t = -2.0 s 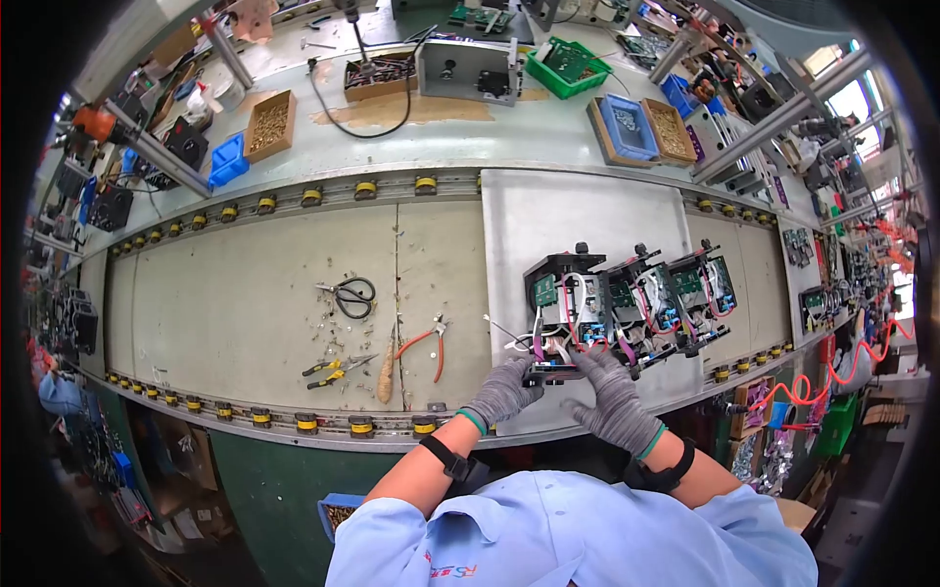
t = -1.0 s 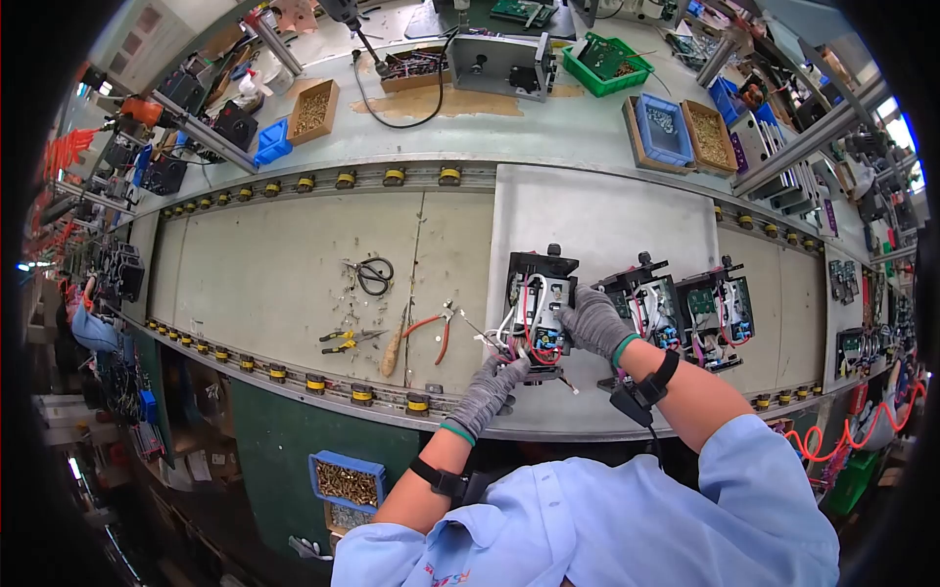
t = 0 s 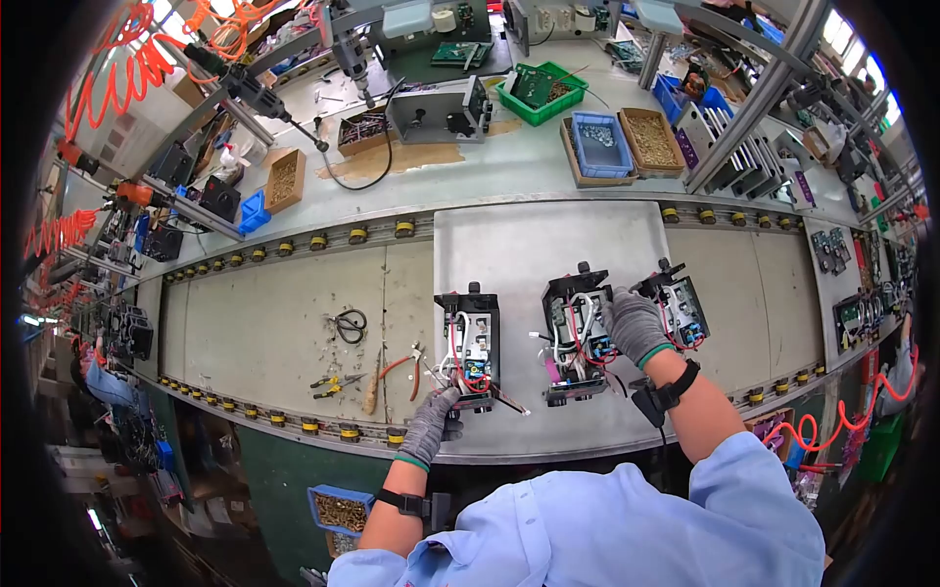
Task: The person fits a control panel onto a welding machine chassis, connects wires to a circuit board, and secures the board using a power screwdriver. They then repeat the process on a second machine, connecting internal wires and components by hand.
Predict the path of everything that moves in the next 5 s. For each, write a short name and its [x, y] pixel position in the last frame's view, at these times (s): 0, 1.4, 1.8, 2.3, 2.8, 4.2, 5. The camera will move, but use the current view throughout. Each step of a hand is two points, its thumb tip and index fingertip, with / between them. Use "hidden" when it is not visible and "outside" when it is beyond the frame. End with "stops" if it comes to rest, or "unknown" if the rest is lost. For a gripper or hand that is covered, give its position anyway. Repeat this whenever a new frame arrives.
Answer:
pneumatic screwdriver with orange coiled hose: [350, 59] [249, 136] [518, 236] [517, 275] [525, 288] [522, 289] [591, 299]
left hand: [455, 389]/[457, 395] [455, 399]/[453, 381] [455, 401]/[453, 398] [437, 395]/[455, 399] [423, 399]/[459, 403] [424, 395]/[462, 401] [444, 416]/[438, 417]
right hand: [606, 307]/[618, 305] [188, 150]/[201, 146] [459, 220]/[475, 208] [497, 247]/[509, 246] [510, 270]/[516, 272] [502, 278]/[510, 274] [564, 286]/[569, 275]

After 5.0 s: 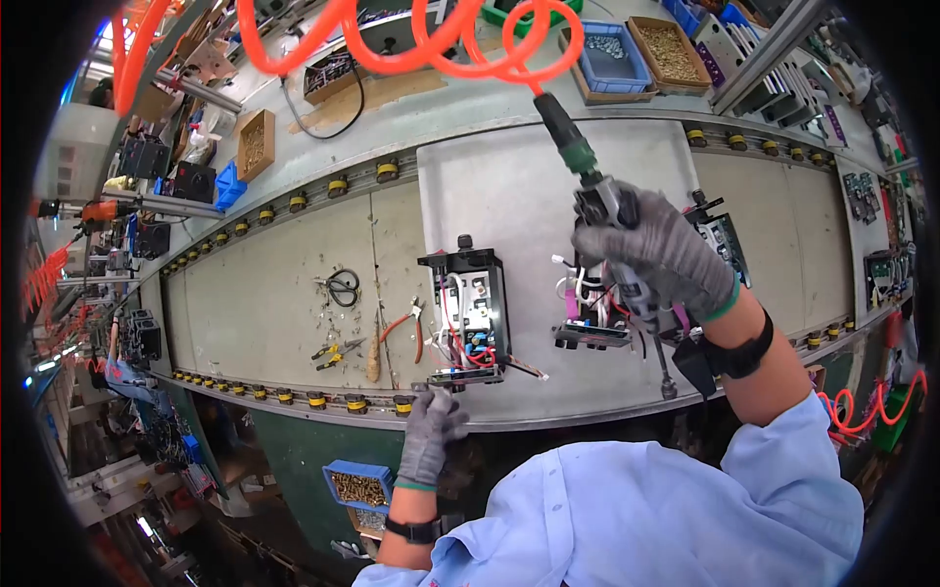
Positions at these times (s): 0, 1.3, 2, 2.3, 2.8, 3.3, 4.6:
black welding machine chassis with control panel: [595, 301] [588, 281] [575, 270] stops
pneumatic screwdriver with orange coiled hose: [617, 249] [649, 269] [639, 195] [623, 185] [615, 204] [622, 211] [623, 207]
left hand: [445, 396]/[442, 390] [612, 262]/[581, 265] [563, 331]/[560, 333] [551, 345]/[560, 346] [537, 336]/[572, 342] [525, 337]/[574, 341] [524, 332]/[568, 337]
right hand: [581, 242]/[587, 222] [633, 273]/[627, 260] [615, 163]/[627, 160] [603, 152]/[612, 155] [600, 177]/[607, 183] [606, 188]/[613, 184] [612, 191]/[624, 188]

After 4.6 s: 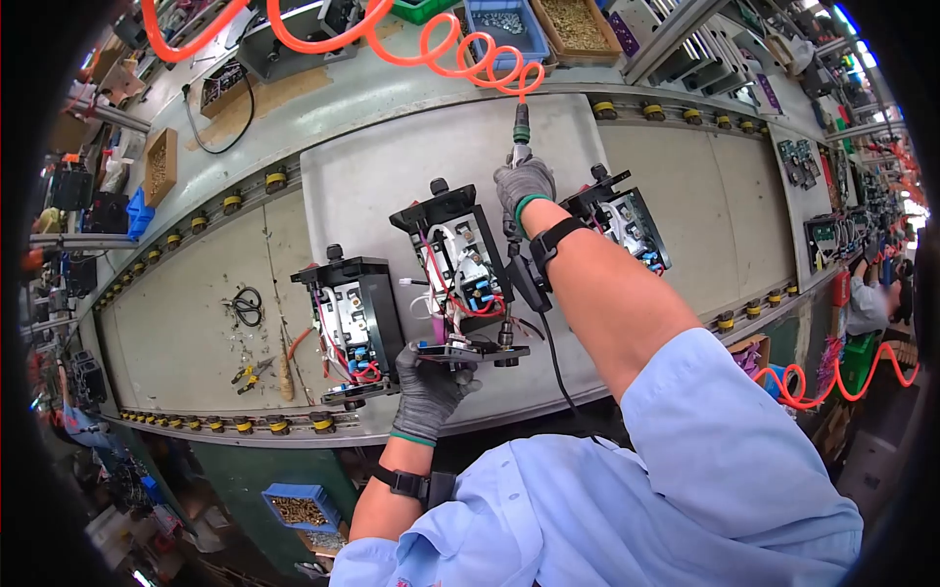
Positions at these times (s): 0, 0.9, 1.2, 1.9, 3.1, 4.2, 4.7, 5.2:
black welding machine chassis with control panel: [623, 227] [623, 227] [623, 227] [591, 264] [576, 271] [580, 271] [589, 270] [581, 269]
pneumatic screwdriver with orange coiled hose: [517, 191] [717, 248] [709, 224] [641, 266] [686, 269] [663, 275] [635, 234] [633, 238]
left hand: [408, 342]/[461, 341] [451, 369]/[445, 359] [537, 391]/[524, 379] [557, 324]/[546, 337] [531, 333]/[552, 347] [538, 321]/[560, 341] [546, 309]/[572, 339] [537, 305]/[565, 338]
right hand: [502, 175]/[518, 170] [686, 234]/[698, 217] [694, 211]/[692, 203] [627, 263]/[622, 263] [708, 238]/[698, 241] [680, 249]/[676, 251] [633, 209]/[637, 208] [630, 214]/[633, 215]

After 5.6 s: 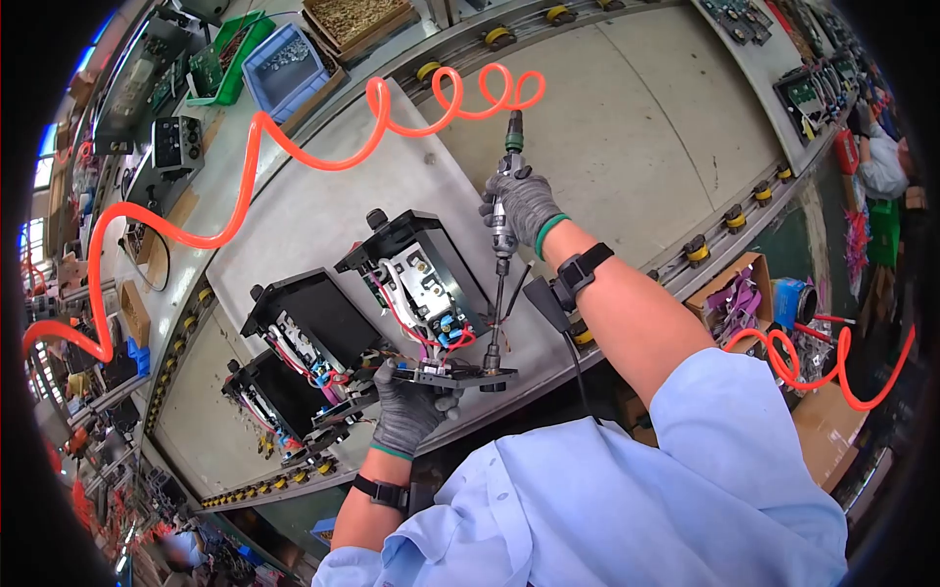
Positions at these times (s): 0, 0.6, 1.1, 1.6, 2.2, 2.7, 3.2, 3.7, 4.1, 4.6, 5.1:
pneumatic screwdriver with orange coiled hose: [505, 210] [421, 224] [146, 488] hidden hidden hidden hidden hidden hidden hidden hidden
left hand: [381, 359]/[444, 367] [408, 433]/[407, 409] [198, 522]/[199, 486] [213, 515]/[212, 506] [269, 514]/[275, 506] [285, 523]/[300, 501] [433, 419]/[422, 388] [455, 389]/[445, 372] [458, 390]/[437, 371] [446, 398]/[426, 374] [425, 373]/[424, 369]
right hand: [488, 185]/[498, 178] [346, 214]/[368, 178] [127, 504]/[120, 470] unknown

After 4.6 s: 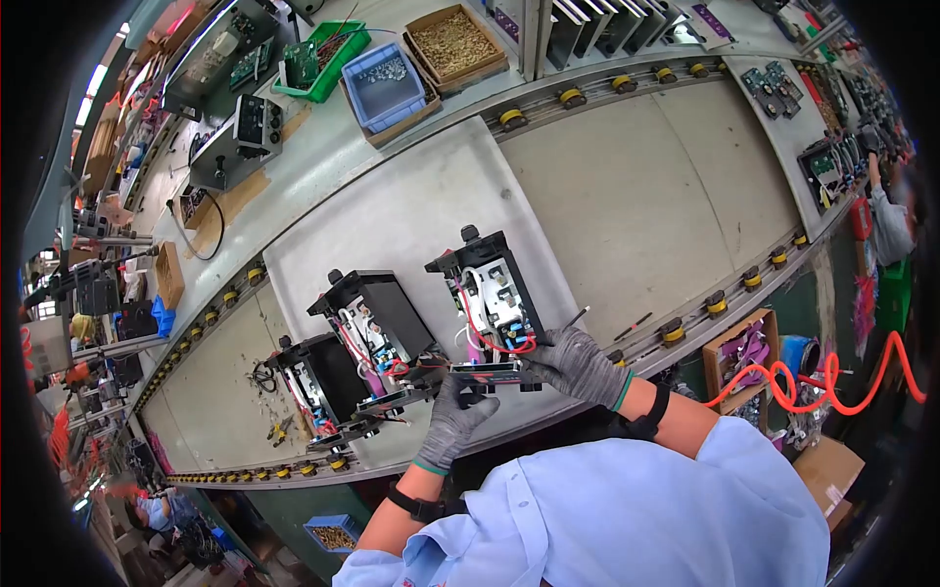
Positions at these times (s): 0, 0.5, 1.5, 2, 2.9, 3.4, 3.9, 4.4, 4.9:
black welding machine chassis with control panel: [491, 310] [494, 311] [490, 316] [489, 315] [462, 332] [481, 330] [496, 317] [497, 373] [496, 353]
left hand: [496, 399]/[480, 377] [482, 374]/[476, 374] [492, 349]/[466, 354] [488, 349]/[487, 349] [499, 385]/[502, 369] [475, 375]/[463, 352] [516, 404]/[495, 378] [512, 446]/[496, 415] [473, 398]/[462, 385]
right hand: [532, 371]/[520, 357] [553, 365]/[550, 356] [546, 367]/[554, 359] [530, 365]/[530, 372] [497, 376]/[488, 364] [566, 361]/[566, 327] [534, 343]/[534, 317] [535, 399]/[529, 374] [576, 351]/[597, 329]

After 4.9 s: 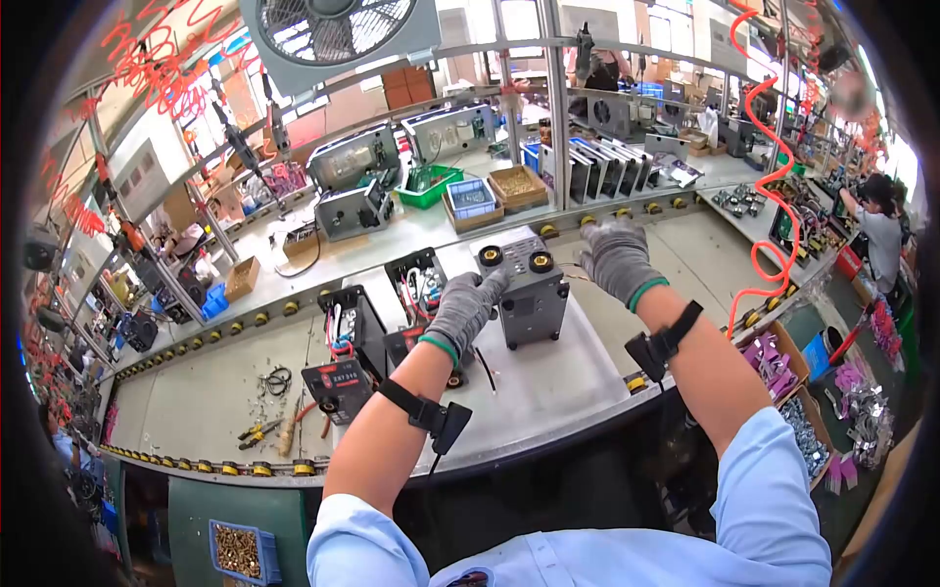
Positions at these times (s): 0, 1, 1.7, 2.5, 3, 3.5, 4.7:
black welding machine chassis with control panel: [524, 286] [532, 273] [558, 295] [548, 305] [569, 350] [552, 334] [557, 340]
left hand: [504, 273]/[494, 296] [545, 296]/[518, 297] [499, 313]/[499, 304] [560, 339]/[543, 325] [541, 424]/[534, 403] [482, 398]/[476, 384] [571, 312]/[552, 314]
right hand: [580, 249]/[592, 239] [581, 255]/[584, 254] [588, 245]/[578, 248] [603, 297]/[602, 285] [601, 392]/[593, 391] [607, 385]/[605, 367] [579, 348]/[579, 331]

